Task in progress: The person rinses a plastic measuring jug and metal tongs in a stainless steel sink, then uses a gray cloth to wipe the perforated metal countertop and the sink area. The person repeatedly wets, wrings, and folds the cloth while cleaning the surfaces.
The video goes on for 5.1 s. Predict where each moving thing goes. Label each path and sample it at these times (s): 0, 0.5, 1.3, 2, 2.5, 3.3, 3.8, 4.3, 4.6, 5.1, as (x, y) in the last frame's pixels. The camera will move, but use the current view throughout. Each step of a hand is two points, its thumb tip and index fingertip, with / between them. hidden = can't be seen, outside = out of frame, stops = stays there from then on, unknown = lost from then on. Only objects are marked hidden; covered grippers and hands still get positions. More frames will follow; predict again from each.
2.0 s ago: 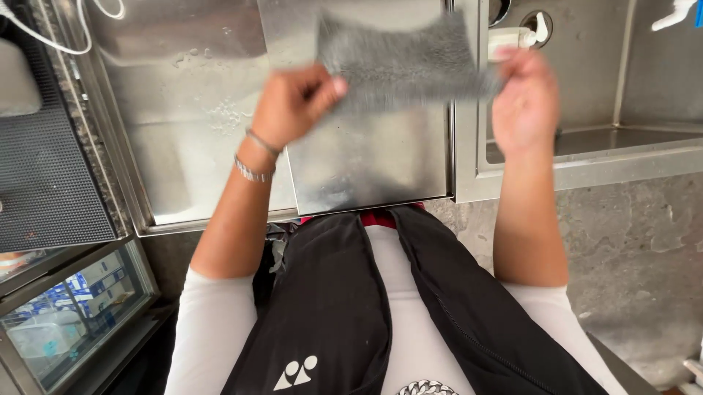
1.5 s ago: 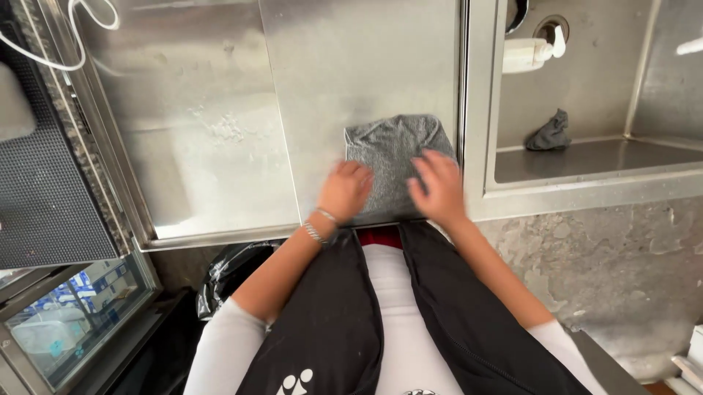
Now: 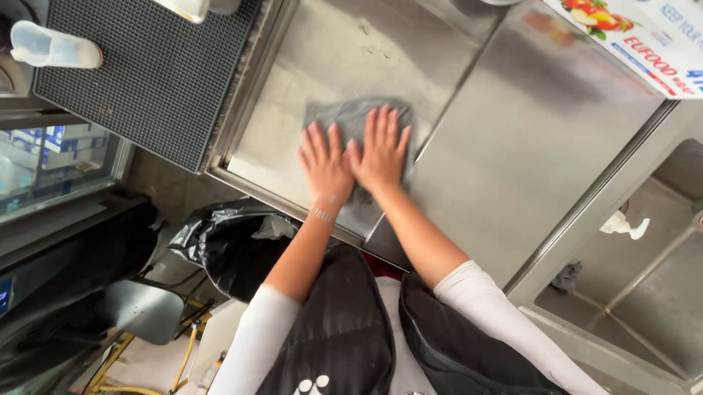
gray cleaning cloth: (358, 137) (395, 24) (305, 174) outside outside (421, 158) (576, 188) (646, 133) (583, 230) (530, 263)
left hand: (350, 152)/(335, 127) (379, 22)/outside (302, 194)/(279, 180) outside outside (409, 158)/(420, 149) (550, 199)/(561, 173) (627, 137)/(632, 103) (568, 244)/(584, 223) (510, 276)/(529, 258)
right hand: (352, 143)/(371, 113) (389, 10)/outside (291, 183)/(273, 160) outside outside (434, 153)/(433, 138) (558, 201)/(575, 178) (634, 129)/(641, 104) (566, 240)/(586, 225) (500, 272)/(520, 259)

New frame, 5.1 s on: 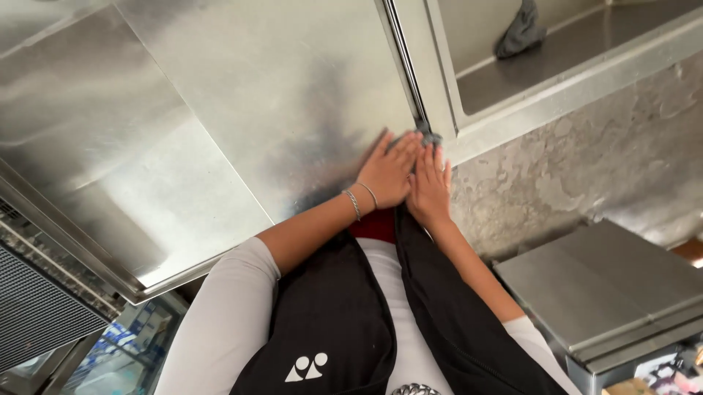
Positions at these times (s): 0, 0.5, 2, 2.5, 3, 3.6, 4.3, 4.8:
gray cleaning cloth: (426, 148) (306, 70) (449, 116) hidden hidden (524, 144) (654, 35) (685, 24)
left hand: (411, 178)/(420, 146) (270, 97)/(250, 72) (176, 222)/(198, 207) (252, 239)/(260, 227) (280, 273)/(289, 260) (532, 150)/(525, 133) (655, 45)/(647, 20) (691, 28)/(683, 2)
right hand: (409, 176)/(419, 150) (253, 86)/(239, 68) (446, 139)/(451, 123) unknown

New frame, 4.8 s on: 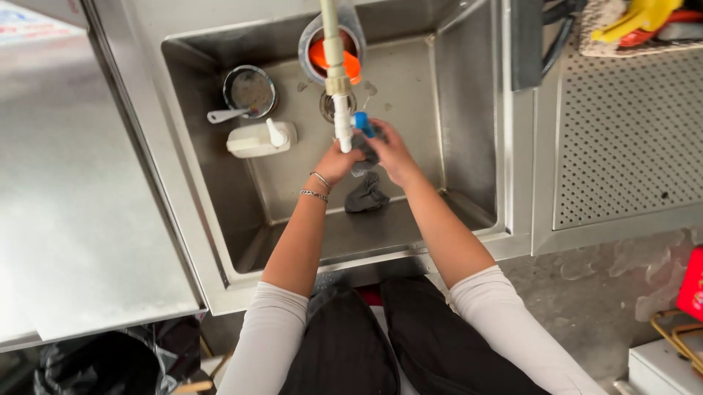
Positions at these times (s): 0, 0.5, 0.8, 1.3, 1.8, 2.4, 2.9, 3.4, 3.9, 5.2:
gray cleaning cloth: (364, 154) (353, 151) (344, 142) (352, 149) (342, 165) (340, 156) (341, 150) (341, 144) hidden (336, 202)
left hand: (363, 158)/(362, 134) (335, 133)/(340, 126) (332, 125)/(338, 123) (345, 135)/(346, 136) (308, 119)/(321, 132) (335, 139)/(343, 137) (349, 148)/(352, 145) (318, 140)/(321, 135) (355, 142)/(356, 147) (343, 209)/(330, 188)
right hand: (363, 132)/(369, 119) (334, 125)/(341, 133) (324, 146)/(335, 145) (347, 142)/(362, 131) (347, 146)/(340, 156) (342, 136)/(339, 129) (347, 146)/(351, 132) (362, 140)/(364, 142) (349, 127)/(357, 123) (368, 168)/(368, 160)

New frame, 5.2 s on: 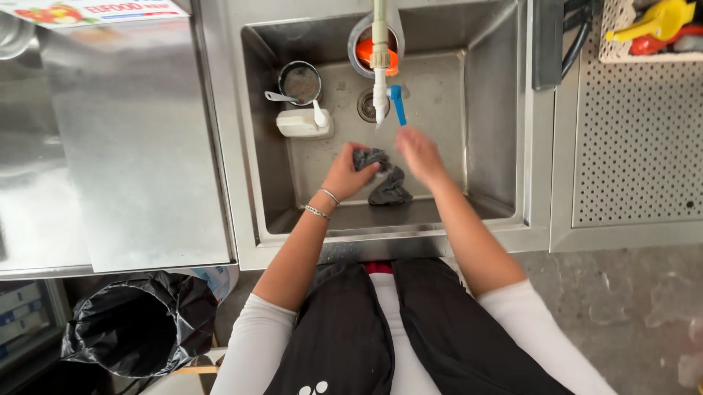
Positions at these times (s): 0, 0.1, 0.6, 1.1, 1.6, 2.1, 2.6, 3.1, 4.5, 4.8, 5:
gray cleaning cloth: (370, 161) (379, 169) (382, 155) (419, 168) (409, 173) (396, 133) (401, 181) (383, 155) (379, 177) (369, 167) (356, 185)
left hand: (376, 166)/(366, 150) (384, 169)/(378, 163) (338, 176)/(338, 157) (383, 179)/(378, 175) (395, 186)/(394, 164) (388, 164)/(382, 179) (380, 182)/(411, 178) (370, 159)/(367, 163) (379, 177)/(373, 180) (307, 158)/(318, 163) (321, 169)/(329, 182)
right hand: (401, 134)/(400, 132) (381, 184)/(382, 153) (402, 175)/(413, 180) (449, 179)/(449, 178) (385, 198)/(402, 154) (401, 143)/(416, 118) (394, 200)/(399, 196) (365, 180)/(380, 173) (379, 195)/(383, 185) (423, 162)/(422, 180) (394, 183)/(389, 162)

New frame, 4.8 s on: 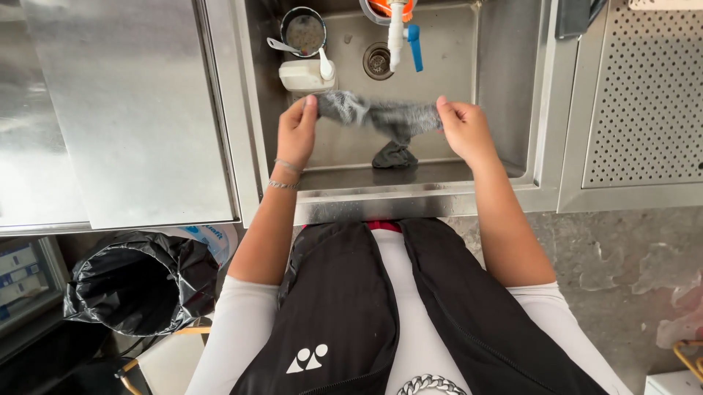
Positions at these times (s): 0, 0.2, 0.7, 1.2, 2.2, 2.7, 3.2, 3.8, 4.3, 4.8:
gray cleaning cloth: (379, 115) (367, 131) (351, 123) (365, 151) outside (103, 45) (97, 38) (116, 52) (133, 46) (134, 36)
left hand: (315, 102)/(326, 108) (331, 109)/(339, 124) (319, 119)/(290, 130) (317, 137)/(302, 131) outside (51, 84)/(60, 75) (37, 12)/(37, 0) (41, 1)/outside (86, 1)/outside (101, 41)/outside
right hand: (438, 107)/(435, 128) (406, 130)/(401, 108) (391, 112)/(382, 112) (379, 150)/(371, 139) outside (130, 63)/(129, 59) outside (102, 12)/outside (103, 6)/outside (278, 80)/(278, 89)

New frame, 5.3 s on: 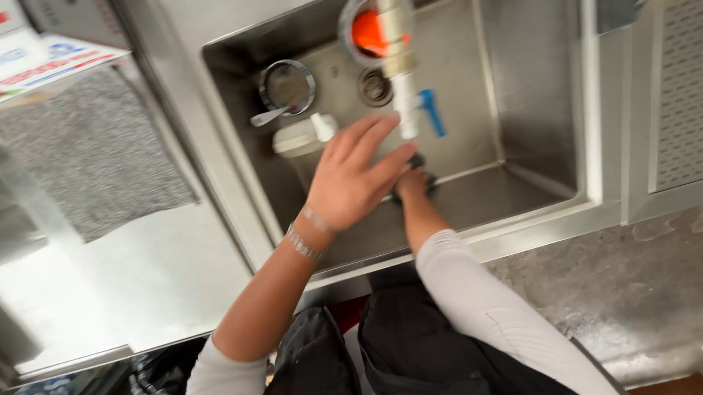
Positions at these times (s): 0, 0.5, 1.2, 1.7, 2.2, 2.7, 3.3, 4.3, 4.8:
dark gray crumpled cloth: (415, 179) (413, 150) (404, 154) (425, 134) (395, 132) (414, 140) (396, 137) stops
blue tap handle: (431, 111) (447, 111) (432, 105) stops
left hand: (408, 165)/(414, 149) (439, 113)/(441, 101) (389, 132)/(429, 121) (423, 121)/(420, 110) (386, 112)/(387, 100) (389, 106)/(395, 125) (381, 118)/(375, 104) (420, 128)/(419, 123) (388, 117)/(388, 111)
right hand: (400, 173)/(411, 164) (411, 139)/(417, 130) (405, 132)/(394, 135) (415, 122)/(403, 127) (398, 148)/(389, 153) (410, 133)/(408, 147) (406, 146)/(404, 115) (408, 112)/(395, 124) (396, 145)/(389, 127)

